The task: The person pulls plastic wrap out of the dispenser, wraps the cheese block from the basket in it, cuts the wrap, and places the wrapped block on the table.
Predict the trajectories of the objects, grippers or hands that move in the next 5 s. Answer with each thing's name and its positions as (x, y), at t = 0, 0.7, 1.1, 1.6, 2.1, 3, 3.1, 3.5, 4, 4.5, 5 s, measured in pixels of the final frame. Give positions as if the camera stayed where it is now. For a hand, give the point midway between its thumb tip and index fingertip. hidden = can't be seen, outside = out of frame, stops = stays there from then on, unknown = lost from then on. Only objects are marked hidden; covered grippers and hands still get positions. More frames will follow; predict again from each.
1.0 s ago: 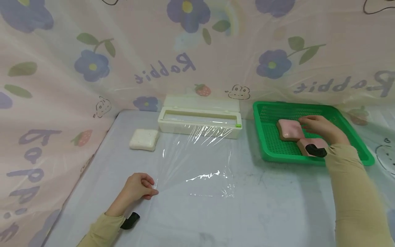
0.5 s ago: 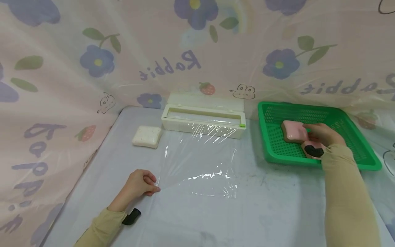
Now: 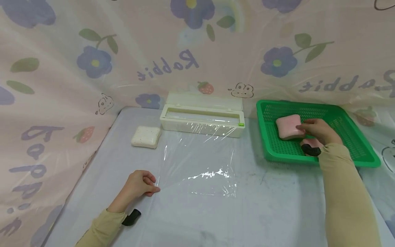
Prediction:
pink and orange cheese block: hidden (294, 119) (290, 103) (232, 128) (200, 159) (197, 166) stops

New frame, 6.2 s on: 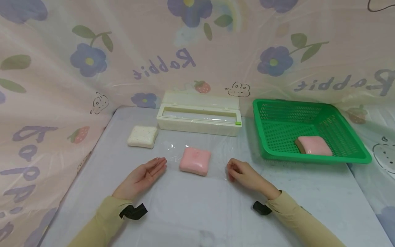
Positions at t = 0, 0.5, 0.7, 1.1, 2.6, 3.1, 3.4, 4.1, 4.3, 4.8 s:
pink and orange cheese block: (195, 161) (195, 161) (195, 161) (195, 161) (199, 141) (199, 137) stops
clear plastic wrap sheet: (196, 157) (197, 157) (197, 157) (196, 155) (199, 139) stops
left hand: (158, 161) (159, 156) (163, 156) (186, 173) (190, 136) (190, 130) (179, 132) (171, 129) (173, 131) (170, 128)
right hand: (230, 172) (229, 175) (226, 170) (204, 172) (211, 137) (212, 132) (221, 139) (228, 134) (227, 134) (231, 136)

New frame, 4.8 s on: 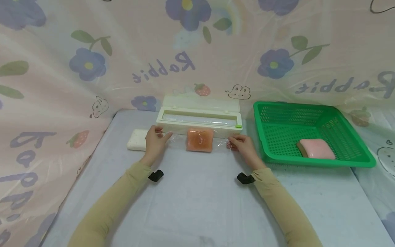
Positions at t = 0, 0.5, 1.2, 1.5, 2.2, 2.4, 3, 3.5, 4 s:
green slide cutter: (239, 126) (239, 126) (238, 125) (239, 125) (239, 125) (238, 126) (231, 124) (204, 122) (192, 122)
left hand: (169, 131) (219, 122) (240, 121) (243, 124) (240, 124) (239, 125) (231, 123) (203, 121) (192, 120)
right hand: (231, 138) (239, 136) (240, 126) stops

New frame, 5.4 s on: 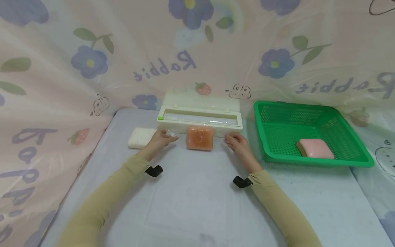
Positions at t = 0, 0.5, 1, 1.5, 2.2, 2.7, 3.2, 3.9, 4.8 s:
pink and orange cheese block: (200, 139) (201, 140) (202, 150) (202, 160) (202, 158) stops
clear plastic wrap sheet: (200, 138) (201, 139) (202, 150) (202, 160) (202, 159) (206, 163) (204, 163) (205, 159) (204, 159)
left hand: (173, 134) (179, 136) (178, 144) (176, 151) (190, 163) (191, 154) (195, 153) stops
right hand: (230, 135) (226, 135) (229, 151) (232, 154) (215, 148) (220, 162) (220, 173) (201, 183) (201, 184)

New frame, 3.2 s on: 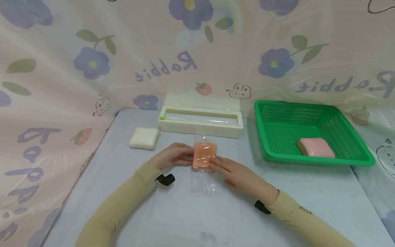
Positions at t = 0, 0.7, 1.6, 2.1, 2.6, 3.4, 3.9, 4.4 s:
clear plastic wrap sheet: (204, 163) (205, 158) (204, 158) (203, 157) (203, 155) stops
right hand: (220, 172) (202, 182) (201, 183) (201, 171) (205, 158) (213, 159) (203, 178) (200, 173)

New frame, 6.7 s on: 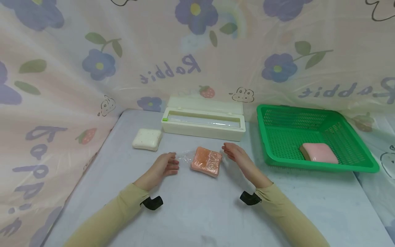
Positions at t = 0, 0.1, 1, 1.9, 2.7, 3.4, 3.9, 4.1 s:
left hand: (179, 155) (178, 145) (199, 145) (201, 159) stops
right hand: (227, 147) (229, 152) (227, 161) (205, 187) (205, 169) (208, 158) (203, 176) (203, 174)

